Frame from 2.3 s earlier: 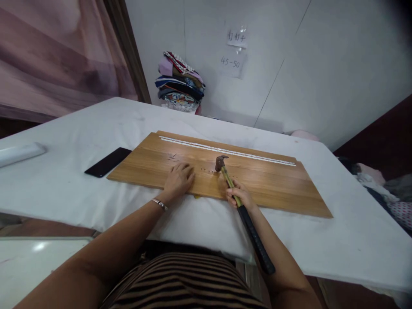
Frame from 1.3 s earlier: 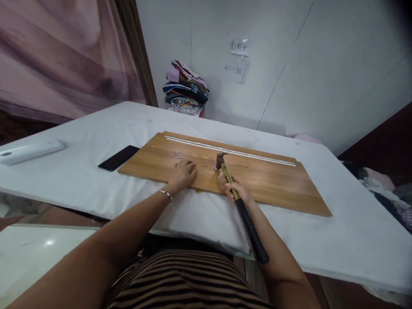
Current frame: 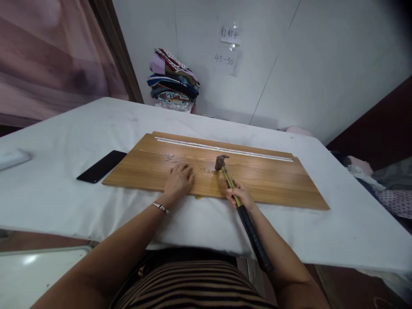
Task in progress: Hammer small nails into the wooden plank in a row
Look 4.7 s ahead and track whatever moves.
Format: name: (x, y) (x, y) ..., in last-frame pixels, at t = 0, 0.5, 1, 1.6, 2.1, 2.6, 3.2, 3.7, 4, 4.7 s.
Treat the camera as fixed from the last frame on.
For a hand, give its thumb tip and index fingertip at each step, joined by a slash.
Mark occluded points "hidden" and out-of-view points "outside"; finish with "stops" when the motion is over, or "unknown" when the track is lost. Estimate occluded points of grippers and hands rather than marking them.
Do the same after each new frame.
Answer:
claw hammer with yellow and black handle: (241, 209) (241, 210) (238, 213) (237, 214) (235, 214) (232, 219) (233, 220) (229, 218) (227, 219) (244, 185)
left hand: (192, 174)/(193, 170) (192, 174)/(194, 171) (193, 174)/(194, 170) (193, 174)/(194, 170) (193, 174)/(194, 170) (193, 174)/(194, 173) (196, 175)/(195, 171) (196, 178)/(196, 170) (196, 178)/(195, 170) (191, 187)/(194, 176)
right hand: (227, 190)/(225, 181) (228, 191)/(228, 183) (225, 193)/(223, 183) (224, 194)/(221, 185) (223, 195)/(222, 185) (219, 197)/(218, 184) (222, 197)/(224, 186) (219, 193)/(223, 184) (218, 194)/(222, 186) (228, 172)/(225, 166)

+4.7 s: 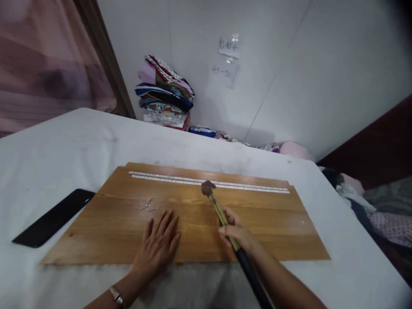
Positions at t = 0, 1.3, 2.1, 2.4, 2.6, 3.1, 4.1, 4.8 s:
claw hammer with yellow and black handle: (239, 252) (225, 285) (226, 278) (226, 280) stops
left hand: (175, 235)/(179, 217) (181, 226)/(180, 211) stops
right hand: (219, 231)/(216, 215) (209, 261)/(212, 241) (212, 254)/(212, 234) (211, 255)/(212, 237) (211, 256)/(214, 239) (211, 257)/(212, 239) (211, 257)/(215, 241) (213, 256)/(217, 241)

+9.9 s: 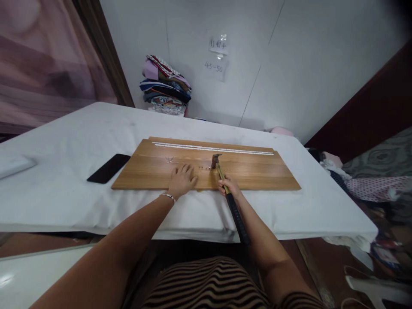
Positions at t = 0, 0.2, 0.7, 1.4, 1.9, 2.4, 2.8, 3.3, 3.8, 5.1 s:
claw hammer with yellow and black handle: (229, 196) (229, 195) (229, 196) (233, 196) (240, 197) (243, 199) (246, 201) (245, 203) (243, 203) (235, 196)
small metal nail: hidden hidden hidden hidden hidden hidden (186, 159) (215, 166) (215, 166) hidden
left hand: (195, 176)/(194, 169) (196, 177)/(193, 169) (196, 176)/(194, 169) (181, 169)/(184, 166) (175, 162)/(176, 165) (176, 165)/(174, 165) (184, 161)/(185, 161) (215, 166)/(215, 167) (215, 166)/(215, 168) (193, 170)/(192, 165)
right hand: (219, 182)/(218, 175) (219, 181)/(217, 175) (219, 182)/(218, 176) (223, 182)/(223, 177) (231, 181)/(229, 175) (234, 183)/(233, 178) (236, 185)/(235, 180) (235, 187)/(234, 182) (234, 187)/(234, 182) (225, 181)/(224, 175)

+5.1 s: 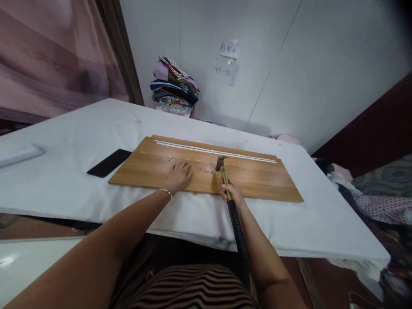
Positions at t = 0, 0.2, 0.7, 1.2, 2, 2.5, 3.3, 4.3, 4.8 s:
left hand: (191, 171)/(192, 167) (191, 172)/(192, 167) (191, 172)/(192, 167) (192, 172)/(192, 167) (191, 172)/(191, 167) (191, 171)/(191, 167) (191, 171)/(191, 167) (190, 171)/(190, 167) (223, 191)/(220, 187)

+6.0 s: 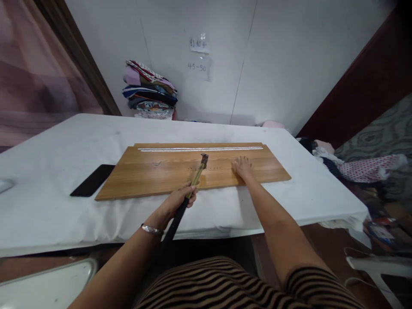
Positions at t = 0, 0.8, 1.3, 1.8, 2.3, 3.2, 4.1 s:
left hand: (198, 187)/(199, 185) (201, 175)/(202, 179) stops

